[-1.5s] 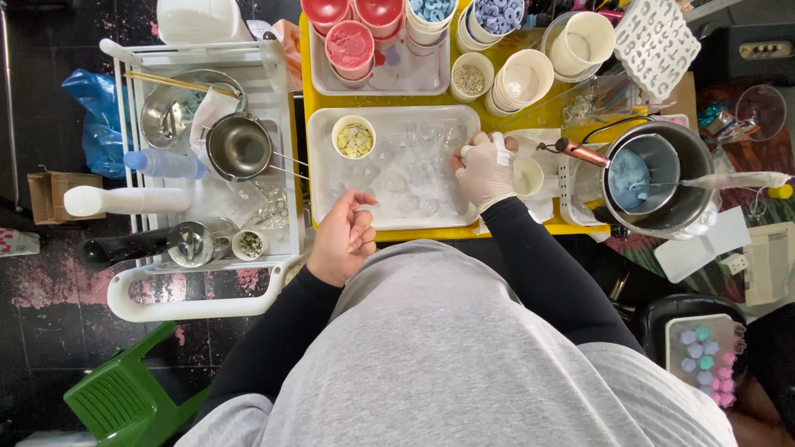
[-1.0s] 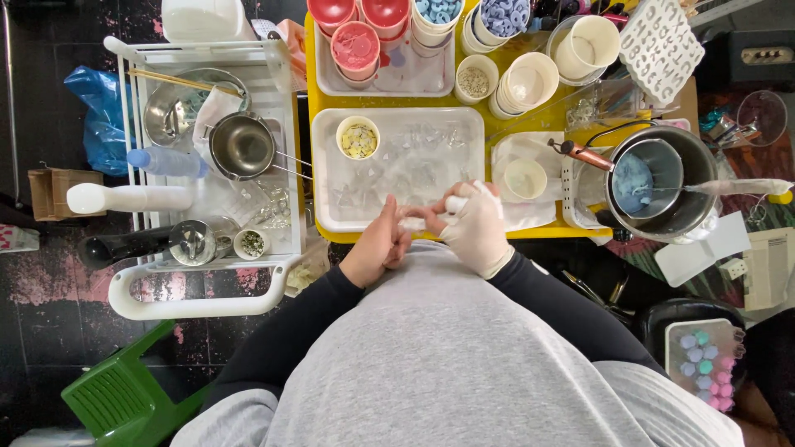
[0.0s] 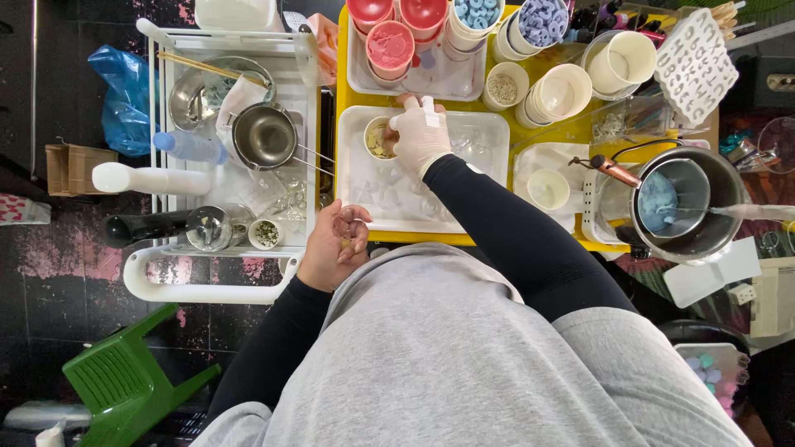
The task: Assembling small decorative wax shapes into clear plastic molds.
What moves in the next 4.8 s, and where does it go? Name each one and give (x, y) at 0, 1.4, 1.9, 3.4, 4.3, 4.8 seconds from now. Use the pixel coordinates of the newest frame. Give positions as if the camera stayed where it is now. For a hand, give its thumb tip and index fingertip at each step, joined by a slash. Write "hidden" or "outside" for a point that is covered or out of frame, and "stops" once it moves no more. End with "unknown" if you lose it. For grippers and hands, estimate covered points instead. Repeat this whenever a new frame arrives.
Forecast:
clear plastic mold: (349, 226) (382, 229) (434, 244) (440, 246) (438, 248) (452, 241)
left hand: (337, 200)/(364, 221) (383, 208)/(396, 218) (449, 224)/(453, 236) (451, 223)/(456, 232) (450, 220)/(456, 234) (457, 217)/(465, 229)
right hand: (390, 146)/(390, 136) (448, 172)/(455, 165) (455, 237)/(465, 235) (463, 231)/(473, 224) (466, 232)/(477, 225) (466, 214)/(476, 212)

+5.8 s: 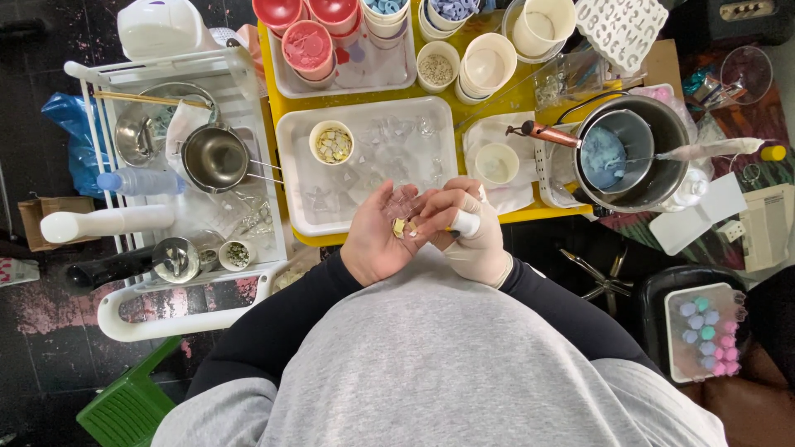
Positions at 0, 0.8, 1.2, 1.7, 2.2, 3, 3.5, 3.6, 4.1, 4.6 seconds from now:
clear plastic mold: (402, 206) (405, 232) (408, 240) (410, 241) (405, 232) (406, 230) stops
small yellow-backed adhesive dot: (414, 231) (456, 203) (455, 202) (452, 209) hidden hidden hidden hidden hidden hidden
left hand: (388, 180)/(411, 194) (400, 196)/(443, 193) (407, 205)/(453, 205) (408, 210)/(451, 212) (397, 192)/(438, 190) (398, 193)/(434, 188) (398, 194)/(433, 192) (399, 196)/(439, 196) stops
right hand: (417, 235)/(425, 232) (454, 206)/(462, 198) (452, 205)/(464, 199) (453, 212)/(462, 205) (418, 242)/(415, 230) (418, 229)/(413, 223) (418, 231)/(409, 221) (422, 231)/(411, 222) (424, 236)/(424, 229) (415, 237)/(411, 221)

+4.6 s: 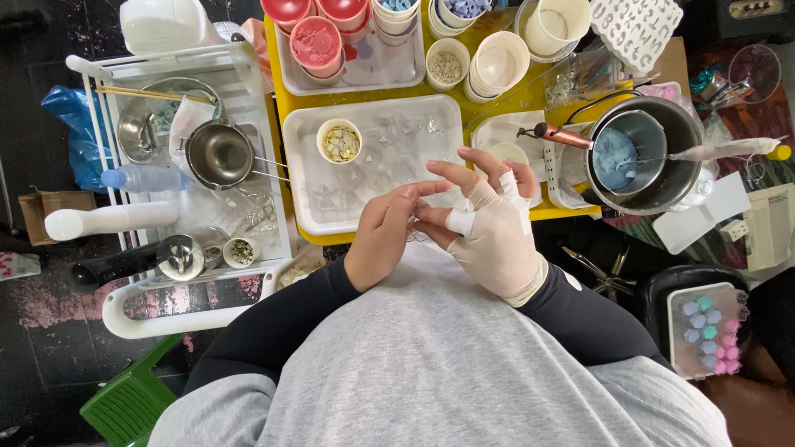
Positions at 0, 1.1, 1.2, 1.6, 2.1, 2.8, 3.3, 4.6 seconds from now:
clear plastic mold: (416, 226) (415, 225) (414, 226) (414, 227) (412, 226) (405, 217) (401, 200) hidden
left hand: (409, 190)/(446, 188) (406, 194)/(437, 195) (404, 195)/(435, 197) (402, 195)/(429, 198) (403, 196)/(433, 200) (393, 176)/(440, 185) (393, 175)/(422, 177) (361, 230)/(364, 179)
right hand: (420, 234)/(416, 217) (418, 235)/(415, 225) (418, 235)/(414, 225) (417, 237)/(410, 228) (417, 233)/(416, 224) (443, 225)/(453, 213) (419, 229)/(413, 223) (416, 165)/(409, 134)

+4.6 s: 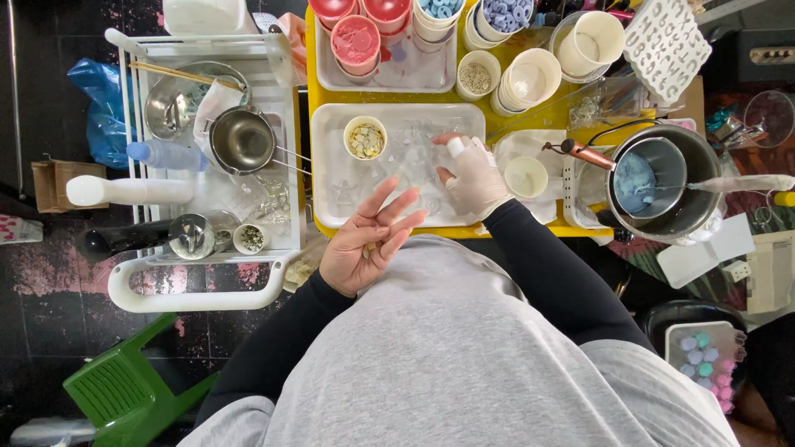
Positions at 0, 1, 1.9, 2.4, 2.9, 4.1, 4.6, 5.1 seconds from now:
clear flower-shaped plastic mold: hidden hidden hidden (436, 195) (385, 218) (354, 229) (371, 234) (402, 254)
small yellow-backed adhesive dot: hidden hidden hidden hidden hidden hidden (393, 184) (427, 229)
left hand: (386, 230)/(394, 180) (390, 215)/(408, 174) (376, 191)/(390, 198) (378, 195)/(393, 200) (370, 194)/(393, 203) (342, 204)/(365, 217) (371, 201)/(383, 215) (417, 221)/(423, 237)
right hand: (440, 172)/(437, 141) (445, 183)/(439, 146) (449, 190)/(455, 174) (439, 192)/(432, 185) (397, 230)/(391, 226) (371, 150)/(377, 139) (404, 187)/(401, 182) (439, 224)/(431, 231)

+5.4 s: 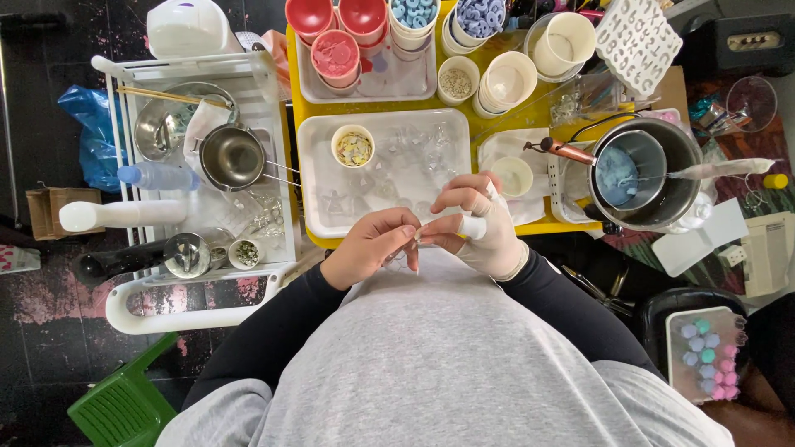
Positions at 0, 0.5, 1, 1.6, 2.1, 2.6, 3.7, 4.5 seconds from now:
clear flower-shaped plastic mold: (397, 256) (402, 251) (412, 247) (395, 207) (405, 222) (410, 226) stops
left hand: (409, 226)/(415, 243) (411, 223)/(422, 234) (415, 214)/(428, 218) (386, 178)/(400, 194) (387, 186)/(416, 202) (398, 186)/(426, 198) (393, 187)/(419, 193) (403, 193)/(425, 195)
right hand: (421, 245)/(426, 233) (430, 232)/(445, 221) (435, 214)/(443, 209) (414, 242)/(410, 239) (430, 225)/(442, 217) (421, 234)/(424, 221) (420, 232)/(416, 228) (422, 245)/(419, 236)

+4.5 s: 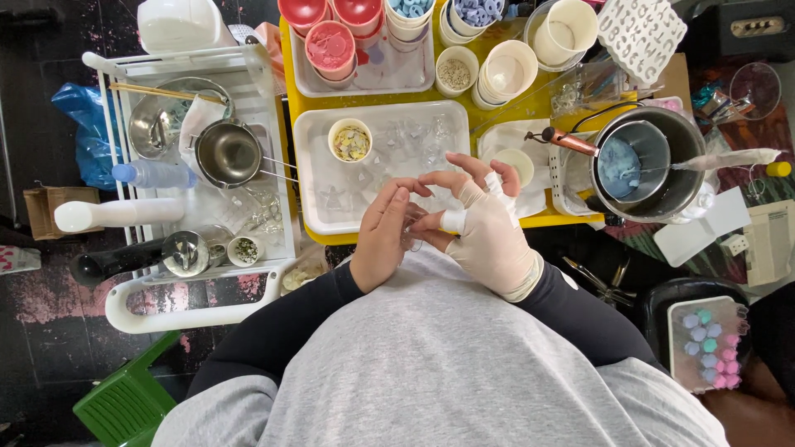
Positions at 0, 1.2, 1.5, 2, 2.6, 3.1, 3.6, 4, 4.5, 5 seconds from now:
clear flower-shaped plastic mold: (410, 225) (410, 224) (409, 224) (399, 207) (376, 220) (355, 226) hidden hidden hidden hidden
clear plastic mold: hidden hidden hidden hidden hidden hidden hidden hidden (408, 190) (385, 217)
left hand: (401, 190)/(423, 192) (401, 188)/(424, 190) (399, 186)/(423, 190) (392, 177)/(418, 182) (363, 179)/(390, 202) (329, 198)/(362, 215) (335, 192)/(368, 192) (357, 204)/(371, 202) (355, 203)/(369, 201) (371, 194)/(397, 195)
right hand: (420, 243)/(417, 234) (421, 242)/(416, 235) (426, 233)/(424, 230) (425, 230)/(419, 225) (462, 181)/(468, 176) (389, 184)/(389, 165) (386, 207)/(373, 165) (410, 184)/(395, 146) (416, 195)/(406, 191) (399, 226)/(390, 221)

